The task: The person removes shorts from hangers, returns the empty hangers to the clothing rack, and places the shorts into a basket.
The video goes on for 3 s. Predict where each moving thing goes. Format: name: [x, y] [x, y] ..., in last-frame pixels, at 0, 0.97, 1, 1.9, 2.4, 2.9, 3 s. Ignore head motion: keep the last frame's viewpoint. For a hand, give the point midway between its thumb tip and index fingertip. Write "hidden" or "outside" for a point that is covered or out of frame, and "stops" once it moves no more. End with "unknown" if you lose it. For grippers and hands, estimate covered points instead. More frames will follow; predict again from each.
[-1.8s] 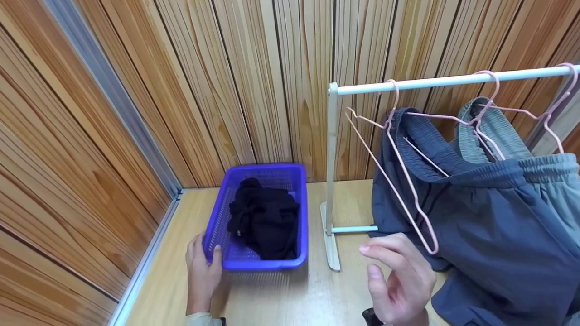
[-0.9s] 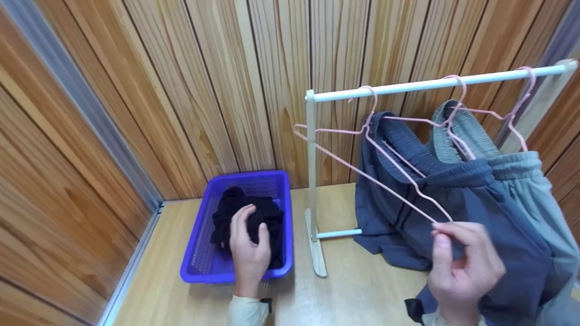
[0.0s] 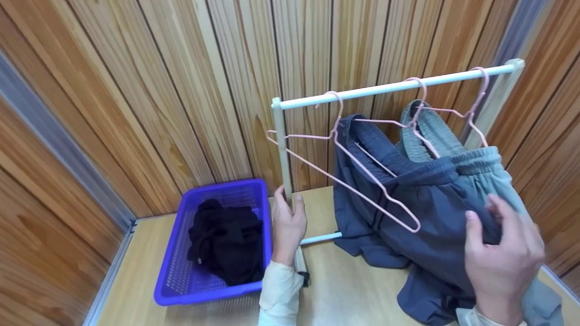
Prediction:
dark blue shorts: [421, 217] [424, 216] [424, 216] [429, 215] [432, 216] [449, 225] [452, 230]
pink wire hanger: [408, 131] [408, 130] [407, 131] [411, 129] [412, 127] [431, 131] [428, 135]
right hand: [482, 204] [458, 213] [458, 213] [466, 208] [470, 208] [503, 216] [506, 218]

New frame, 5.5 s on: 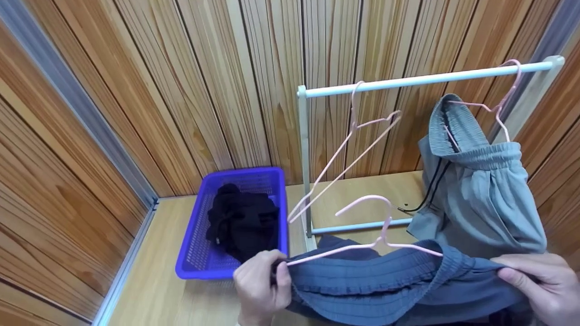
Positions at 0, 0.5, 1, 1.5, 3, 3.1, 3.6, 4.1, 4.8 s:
dark blue shorts: [399, 290] [388, 289] [373, 288] [350, 291] [352, 316] [352, 316] [359, 315] [360, 310] [366, 309]
pink wire hanger: [381, 244] [372, 241] [356, 238] [338, 241] [348, 252] [346, 252] [340, 249] [333, 249] [328, 246]
left hand: [288, 261] [279, 256] [263, 252] [241, 252] [281, 277] [281, 276] [275, 275] [270, 275] [267, 272]
right hand: [497, 266] [478, 258] [452, 251] [404, 247] [395, 253] [399, 251] [419, 244] [439, 241] [456, 246]

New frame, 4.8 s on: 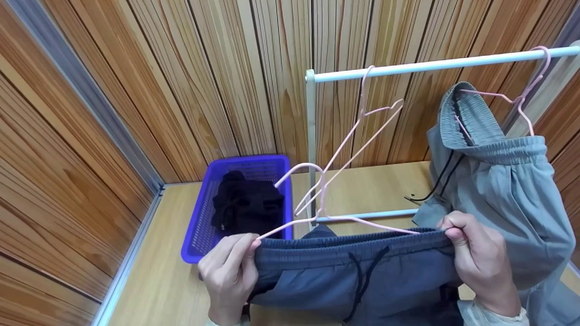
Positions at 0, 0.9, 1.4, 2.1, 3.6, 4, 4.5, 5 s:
dark blue shorts: [352, 281] [349, 276] [347, 276] [346, 276] [339, 281] [338, 282] [338, 284] [335, 288]
pink wire hanger: [322, 221] [302, 215] [294, 212] [291, 209] [297, 206] [296, 208] [298, 208] [308, 219]
left hand: [262, 239] [240, 240] [235, 240] [233, 238] [239, 240] [238, 241] [241, 241] [249, 243]
right hand: [449, 231] [479, 226] [485, 226] [487, 226] [441, 226] [436, 227] [424, 229] [406, 247]

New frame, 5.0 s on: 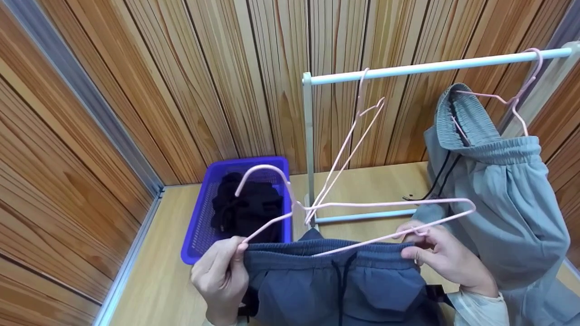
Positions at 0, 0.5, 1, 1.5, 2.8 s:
pink wire hanger: [306, 220] [313, 230] [319, 238] [322, 241] [337, 243]
left hand: [248, 244] [252, 247] [256, 248] [261, 249] [261, 251]
right hand: [404, 247] [401, 264] [455, 226] [426, 241] [441, 242]

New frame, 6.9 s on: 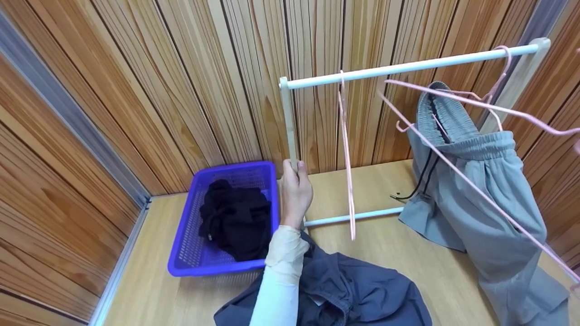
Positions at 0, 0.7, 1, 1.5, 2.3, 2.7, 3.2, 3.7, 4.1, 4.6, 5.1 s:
pink wire hanger: hidden [459, 128] [430, 116] [412, 128] [410, 132] stops
left hand: [305, 165] [306, 165] [306, 166] [306, 166] [306, 166] [306, 166] [305, 166] [305, 167] [297, 166] [258, 183] [215, 219]

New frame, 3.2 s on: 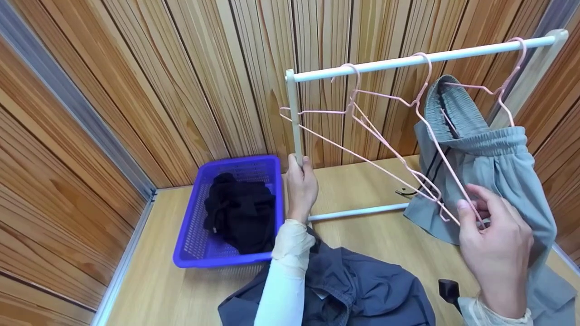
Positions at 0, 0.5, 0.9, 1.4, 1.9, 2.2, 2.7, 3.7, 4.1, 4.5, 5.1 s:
dark blue shorts: [337, 288] [337, 288] [337, 288] [337, 288] [337, 288] [337, 288] [337, 288] [316, 291] [314, 291] [315, 291] [317, 296]
left hand: [310, 160] [310, 161] [302, 160] [263, 176] [220, 212] [203, 222] [191, 235] [190, 237] stops
right hand: [468, 194] [465, 195] [468, 189] [392, 213] [320, 250] [302, 271] [287, 296] [287, 315] [286, 316] [287, 316] [293, 315]

